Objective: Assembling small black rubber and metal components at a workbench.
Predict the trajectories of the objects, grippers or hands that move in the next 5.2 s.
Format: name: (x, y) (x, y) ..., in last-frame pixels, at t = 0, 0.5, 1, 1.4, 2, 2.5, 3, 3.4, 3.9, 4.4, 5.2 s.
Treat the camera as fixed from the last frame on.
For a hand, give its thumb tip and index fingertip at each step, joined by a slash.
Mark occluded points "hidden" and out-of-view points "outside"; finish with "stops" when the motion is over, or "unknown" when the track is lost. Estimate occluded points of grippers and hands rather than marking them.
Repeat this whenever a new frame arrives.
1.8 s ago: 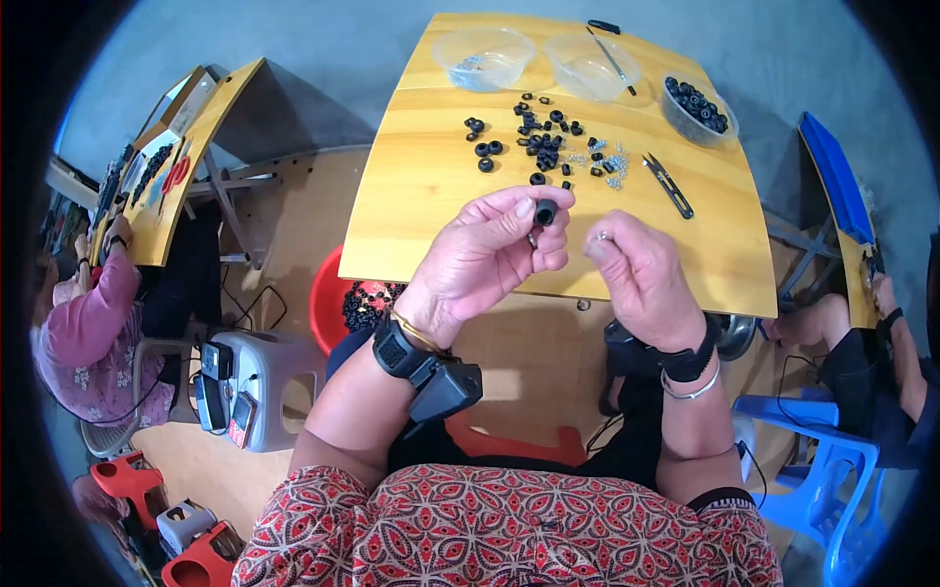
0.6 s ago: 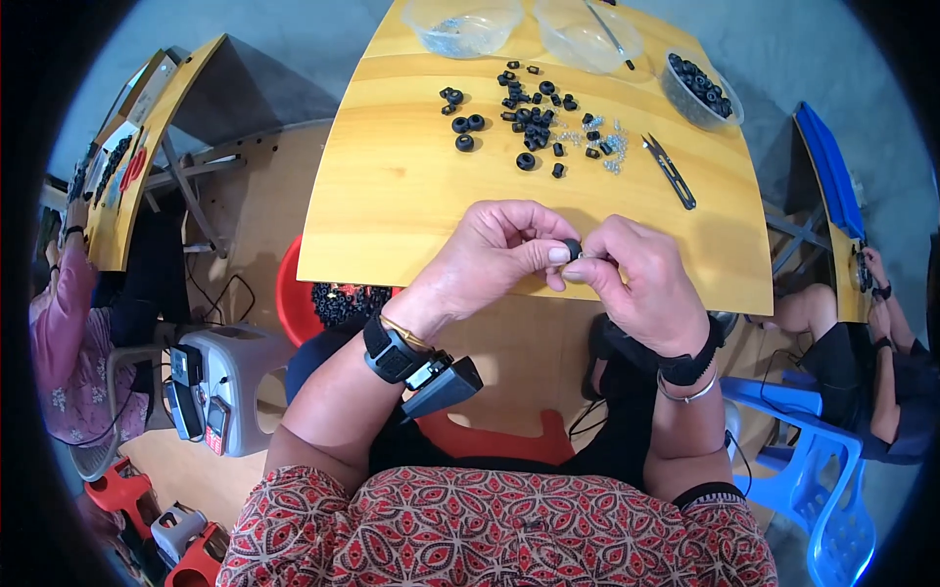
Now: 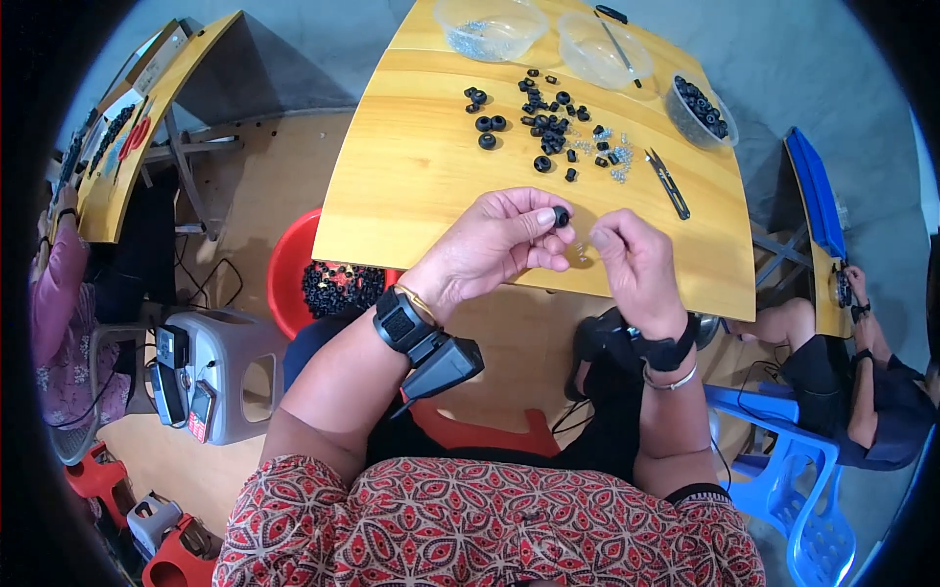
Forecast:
black round cord-lock housing: (560, 216) (533, 185) (539, 186) (547, 190) (559, 196) (572, 216) (568, 223) (560, 201) (553, 194) (556, 202) (566, 214)
small black plunger: (570, 175) (570, 175) (570, 175) (570, 175) (570, 175) (570, 175) (570, 175) (570, 175) (588, 190) (611, 209) (586, 216)
small metal spring: (582, 252) (582, 252) (582, 252) (571, 232) (555, 203) (552, 204) (549, 205) (546, 205) (537, 196) (562, 200) (576, 213)
left hand: (548, 214)/(567, 212) (519, 184)/(540, 184) (526, 185)/(547, 187) (533, 189)/(555, 183) (542, 195)/(562, 193) (562, 217)/(577, 215) (562, 222)/(578, 222) (547, 201)/(564, 202) (538, 195)/(565, 194) (543, 202)/(563, 201) (553, 212)/(573, 210)
right hand: (589, 236)/(600, 241) (619, 261)/(630, 239) (634, 235)/(637, 225) (624, 223)/(626, 216) (580, 205)/(581, 197) (578, 228)/(588, 217) (579, 240)/(581, 232) (597, 182)/(598, 172) (599, 177)/(603, 177) (626, 202)/(608, 196) (591, 224)/(589, 209)

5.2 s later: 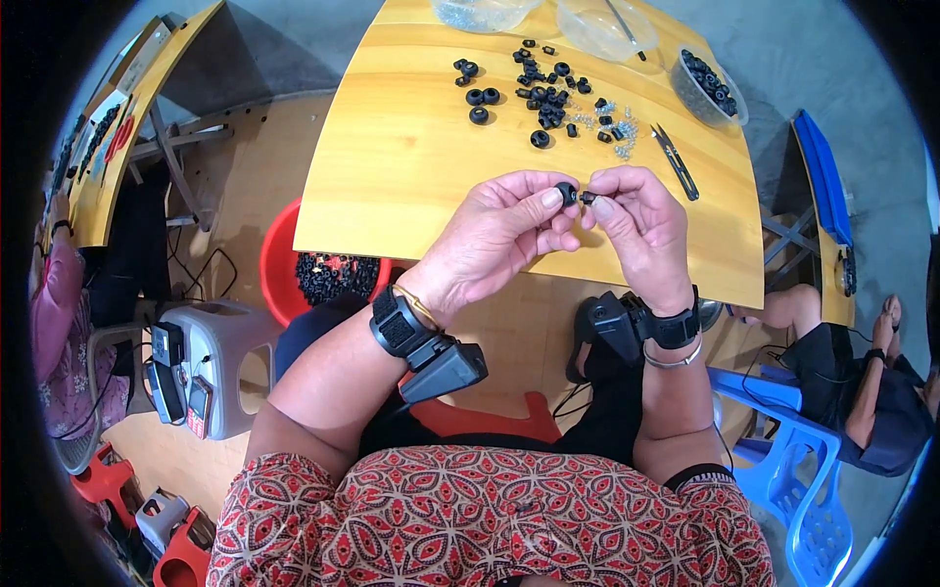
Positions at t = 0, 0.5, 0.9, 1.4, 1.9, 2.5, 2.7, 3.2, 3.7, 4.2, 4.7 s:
black round cord-lock housing: (566, 194) (571, 200) (574, 207) (580, 212) (573, 207) (566, 200) (570, 200) (570, 205) (571, 207) (559, 210) (554, 201)
small black plunger: (587, 197) (584, 203) (588, 211) (592, 217) (585, 218) (581, 215) (578, 214) (578, 216) (578, 217) (572, 214) (566, 211)
left hand: (551, 192)/(573, 189) (557, 200)/(573, 198) (563, 206)/(576, 199) (572, 215)/(583, 205) (558, 201)/(579, 199) (550, 193)/(574, 193) (555, 194)/(575, 197) (559, 204)/(575, 201) (559, 204)/(576, 198) (552, 204)/(560, 205) (544, 194)/(557, 198)
right hand: (593, 205)/(591, 188) (592, 209)/(593, 198) (589, 218)/(597, 205) (588, 219)/(595, 217) (584, 228)/(591, 219) (583, 229)/(587, 222) (583, 230)/(583, 221) (579, 228)/(584, 223) (576, 226)/(581, 222) (557, 233)/(569, 230) (570, 218)/(574, 214)

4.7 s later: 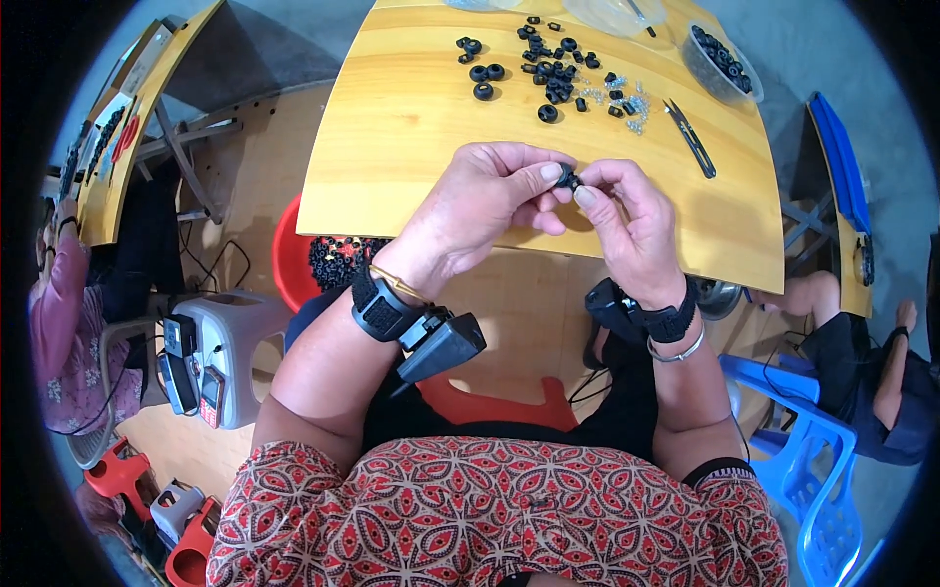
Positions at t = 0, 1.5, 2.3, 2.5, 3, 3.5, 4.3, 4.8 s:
black round cord-lock housing: (564, 175) (574, 184) (576, 186) (576, 187) (576, 187) (575, 186) (586, 202) (597, 202)
small black plunger: (576, 183) (584, 188) (584, 194) (585, 195) (585, 197) (589, 204) (595, 215) (604, 216)
left hand: (553, 168)/(567, 173) (562, 182)/(577, 177) (567, 189)/(583, 180) (565, 185)/(581, 180) (569, 187)/(576, 181) (569, 191)/(578, 180) (579, 207)/(536, 131) (581, 200)/(550, 130)
right hand: (581, 192)/(586, 189) (583, 198)/(593, 190) (588, 202)/(587, 206) (586, 201)/(580, 204) (580, 207)/(591, 219) (584, 208)/(592, 212) (571, 236)/(568, 165) (589, 232)/(566, 191)

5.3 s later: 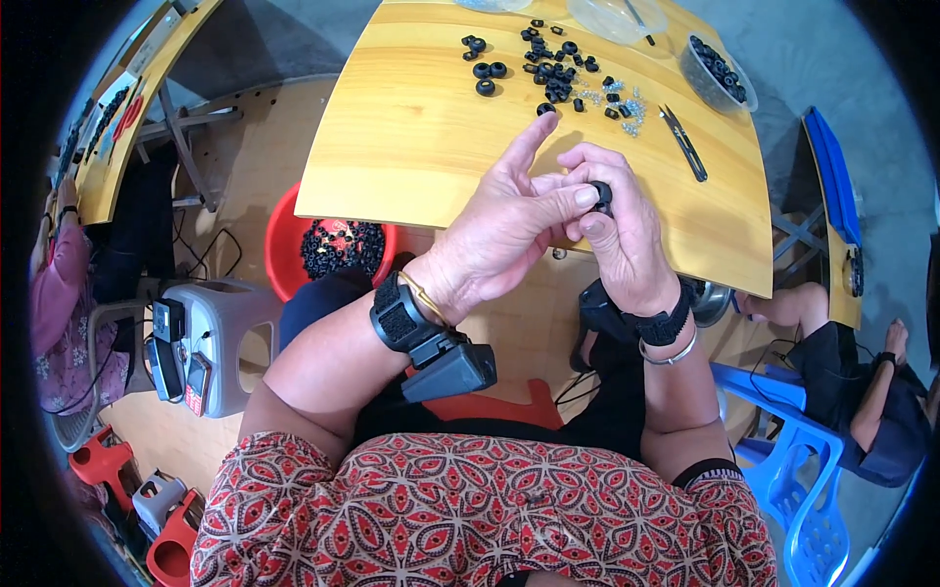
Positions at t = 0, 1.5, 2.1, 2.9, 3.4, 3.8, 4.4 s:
black round cord-lock housing: (599, 195) (613, 214) (606, 223) (633, 187) (600, 170) (604, 175) (609, 194)
small black plunger: (604, 208) hidden hidden hidden (612, 174) (613, 182) hidden
left hand: (587, 195)/(546, 134) (650, 274)/(649, 195) (653, 270)/(643, 203) (603, 160)/(626, 185) (585, 158)/(596, 177) (592, 163)/(601, 186) (595, 186)/(598, 207)
right hand: (590, 223)/(573, 174) (567, 234)/(593, 214) (578, 232)/(590, 223) (643, 209)/(606, 156) (637, 171)/(620, 171) (613, 184)/(616, 185) (599, 209)/(611, 190)

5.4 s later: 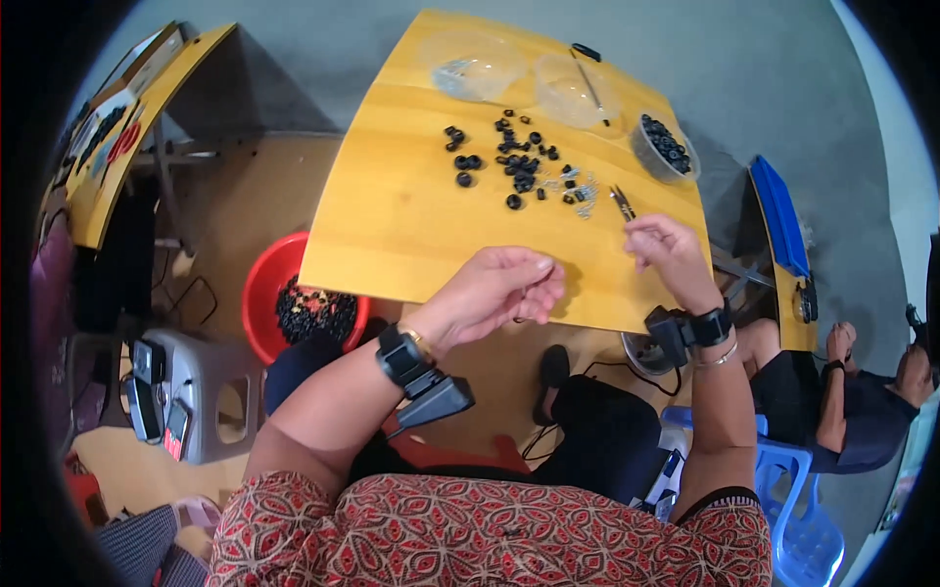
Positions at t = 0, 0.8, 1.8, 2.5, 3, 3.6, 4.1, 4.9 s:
black round cord-lock housing: (514, 201) (514, 201) (509, 203) (547, 272) (540, 279) (542, 274) (541, 273) (541, 266)
left hand: (541, 262)/(555, 277) (531, 263)/(546, 282) (531, 263)/(545, 282) (533, 263)/(552, 273) (529, 278)/(551, 274) (530, 274)/(548, 268) stops
right hand: (636, 231)/(627, 227) (552, 203)/(557, 194) (519, 206)/(521, 187) (560, 274)/(546, 260) (606, 168)/(611, 173) (597, 170)/(602, 180) (571, 182)/(577, 180) (574, 195)/(568, 189)

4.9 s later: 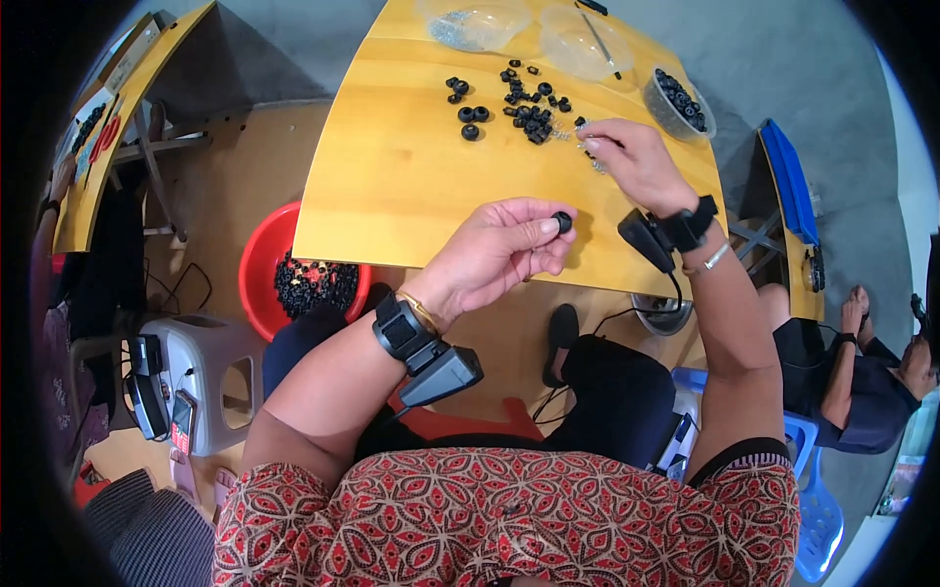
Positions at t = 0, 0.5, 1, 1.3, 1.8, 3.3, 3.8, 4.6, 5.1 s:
small metal spring: hidden (599, 206) (574, 219) (571, 216) (567, 211) (570, 215) (569, 213) hidden hidden
right hand: (591, 147)/(584, 141) (604, 213)/(591, 198) (591, 231)/(576, 206) (579, 243)/(570, 206) (631, 194)/(600, 194) (581, 226)/(585, 214) (581, 225)/(587, 217) stops

